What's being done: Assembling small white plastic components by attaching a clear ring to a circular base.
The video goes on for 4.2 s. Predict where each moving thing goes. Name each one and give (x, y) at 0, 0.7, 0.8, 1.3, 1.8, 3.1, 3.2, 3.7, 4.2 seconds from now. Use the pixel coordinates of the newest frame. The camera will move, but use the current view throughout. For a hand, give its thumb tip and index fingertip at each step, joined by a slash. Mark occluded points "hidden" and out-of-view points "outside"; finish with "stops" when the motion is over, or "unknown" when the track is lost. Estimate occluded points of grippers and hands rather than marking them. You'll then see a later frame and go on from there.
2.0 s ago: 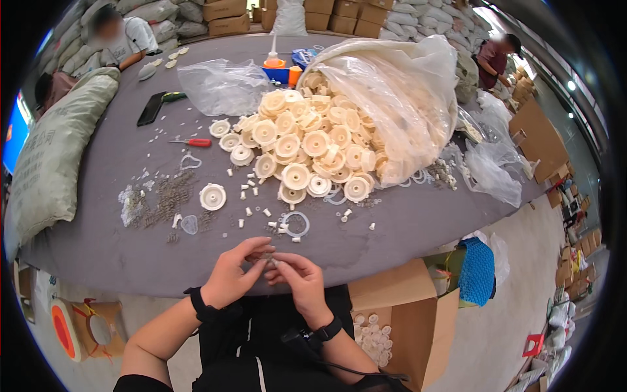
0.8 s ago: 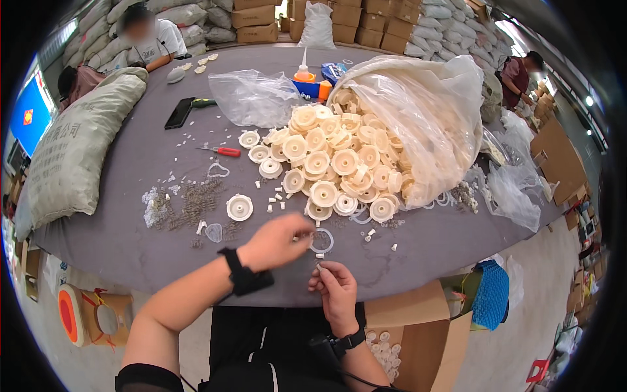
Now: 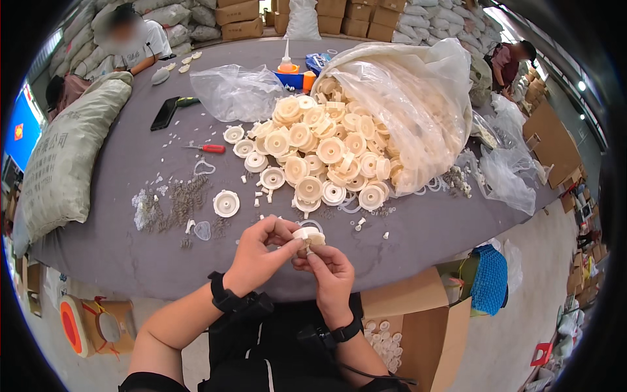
white round plastic base: (309, 238) (291, 273) (291, 274) (297, 279) (313, 274) (285, 322) (286, 322) (271, 244) (250, 195)
small white pin with spring: (309, 252) (293, 278) (292, 278) hidden hidden hidden hidden hidden hidden
left hand: (299, 242)/(289, 240) (279, 279)/(272, 280) (278, 279)/(270, 279) (283, 283)/(280, 284) (269, 218)/(269, 214) (275, 337)/(285, 313) (275, 337)/(281, 314) (263, 237)/(263, 231) (295, 219)/(302, 212)
right hand: (313, 256)/(310, 246) (291, 282)/(296, 262) (290, 284)/(295, 264) (293, 283)/(298, 272) (312, 274)/(313, 263) (292, 321)/(293, 314) (293, 320)/(295, 314) (297, 286)/(304, 262) (318, 258)/(319, 249)

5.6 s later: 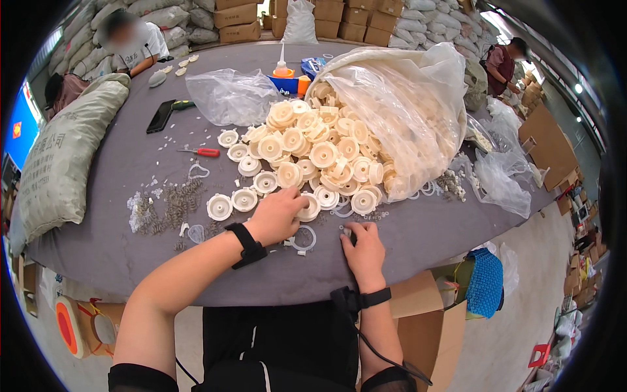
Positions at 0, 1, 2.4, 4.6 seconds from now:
white round plastic base: (288, 175) (288, 175) (288, 175) (286, 228)
small white pin with spring: (346, 231) (342, 240) (331, 240) (301, 227)
left hand: (296, 216)/(302, 207) (286, 226)/(288, 221) (320, 237)/(324, 230) (272, 237)/(271, 229)
right hand: (346, 234)/(351, 227) (342, 243)/(345, 234) (339, 241)/(335, 237) (309, 233)/(306, 224)

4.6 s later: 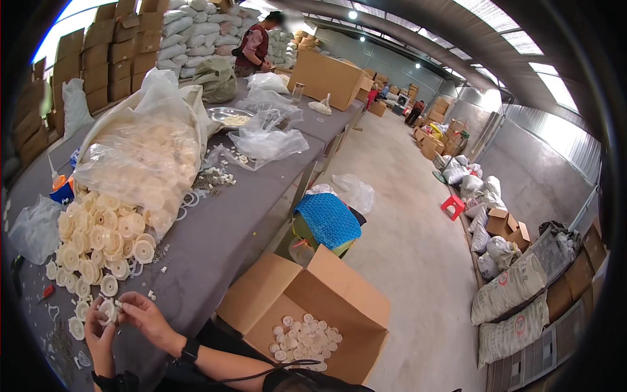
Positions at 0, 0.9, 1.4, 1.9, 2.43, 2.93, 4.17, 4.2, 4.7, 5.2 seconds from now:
white round plastic base: (108, 312) (117, 340) (127, 348) (134, 353) (145, 359) (158, 342) (162, 334) (162, 334) (157, 357) (156, 373)
small white pin with spring: (119, 304) (135, 344) (139, 352) (142, 355) (153, 360) hidden hidden hidden hidden hidden
left hand: (111, 325)/(106, 319) (120, 355)/(101, 331) (135, 364)/(115, 342) (138, 368)/(119, 348) (146, 373)/(131, 355) (104, 343)/(102, 338) (120, 310)/(120, 306) (120, 309)/(121, 305) (139, 342)/(137, 338) (142, 368)/(145, 364)
right hand: (126, 304)/(120, 299) (139, 344)/(134, 342) (144, 353)/(139, 349) (148, 358)/(143, 349) (152, 362)/(147, 349) (156, 341)/(152, 334) (163, 331)/(157, 334) (163, 332)/(157, 333) (163, 355)/(156, 344) (164, 369)/(154, 363)

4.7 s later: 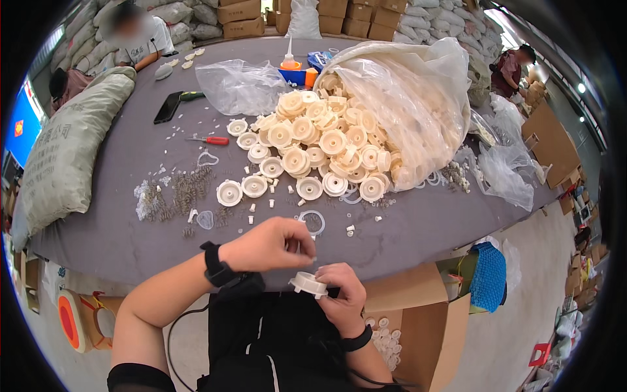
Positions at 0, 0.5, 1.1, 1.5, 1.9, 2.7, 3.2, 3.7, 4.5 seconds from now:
white round plastic base: (309, 285) (297, 301) (298, 304) (298, 304) (300, 304) (300, 288) (281, 190) stops
small white pin with spring: hidden hidden hidden hidden hidden (301, 224) (301, 224) (301, 225) (308, 235)
left hand: (308, 262)/(308, 258) (292, 290)/(297, 287) (286, 320)/(300, 296) (292, 316)/(308, 284) (291, 318)/(301, 297) (290, 295)/(293, 278) (273, 207)/(274, 194) (291, 219)/(293, 214) (283, 234)/(288, 224)
right hand: (314, 287)/(321, 276) (304, 301)/(307, 292) (305, 304)/(308, 297) (306, 307)/(306, 298) (307, 305)/(309, 298) (300, 292)/(310, 279) (315, 263)/(320, 248) (308, 235)/(307, 226) (308, 239)/(310, 230)

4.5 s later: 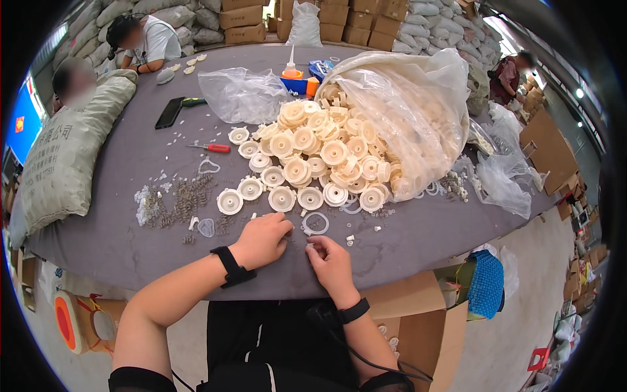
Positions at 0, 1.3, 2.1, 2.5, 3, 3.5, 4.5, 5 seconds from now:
white round plastic base: (297, 170) (297, 170) (300, 174) (315, 238) (305, 260) (329, 259) (323, 279) (315, 291)
small white pin with spring: (310, 245) (313, 246) (342, 240) (315, 252) (303, 268) hidden hidden hidden
left hand: (284, 243)/(290, 233) (308, 249)/(310, 240) (293, 181)/(293, 172) (309, 246)/(297, 240) (295, 270)/(285, 264) (288, 256)/(289, 250) (291, 231)/(291, 226) (303, 235)/(303, 230)
right hand: (309, 248)/(310, 239) (319, 247)/(315, 241) (343, 245)/(340, 236) (317, 256)/(314, 245) (302, 268)/(315, 246) (328, 259)/(328, 249) (321, 282)/(328, 271) (318, 295)/(324, 286)

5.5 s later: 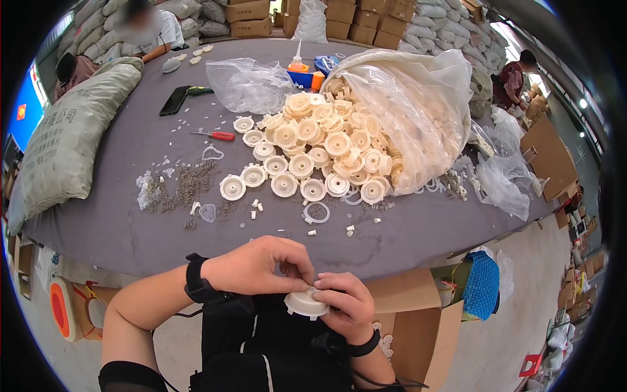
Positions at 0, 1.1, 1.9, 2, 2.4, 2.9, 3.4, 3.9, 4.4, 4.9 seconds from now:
white round plastic base: (307, 303) (305, 289) (252, 173) stops
white round plastic base: (312, 189) (312, 189) (316, 187) (314, 188) (301, 194) (291, 206) (281, 218) (281, 218) (286, 229) (295, 239)
small white pin with spring: (312, 232) (312, 232) (311, 233) (311, 233) (313, 232) (313, 238) (313, 243) (298, 251) (299, 245) (296, 246)
left hand: (303, 289)/(306, 284) (297, 295)/(304, 278) (306, 211)/(316, 202) (306, 204)/(316, 195) (294, 208)/(296, 201) (290, 240)/(293, 230) (302, 246)/(308, 238) (294, 255)/(301, 235) (280, 234)/(281, 215) (291, 251)/(294, 235)
right hand: (312, 301)/(315, 291) (308, 291)/(314, 276) (295, 248)/(300, 242) (301, 250)/(306, 243) (311, 239)/(317, 232) (311, 241)/(315, 237) (317, 242)/(314, 239) (303, 253)/(300, 250) (306, 247)/(303, 243) (300, 250)/(300, 242)

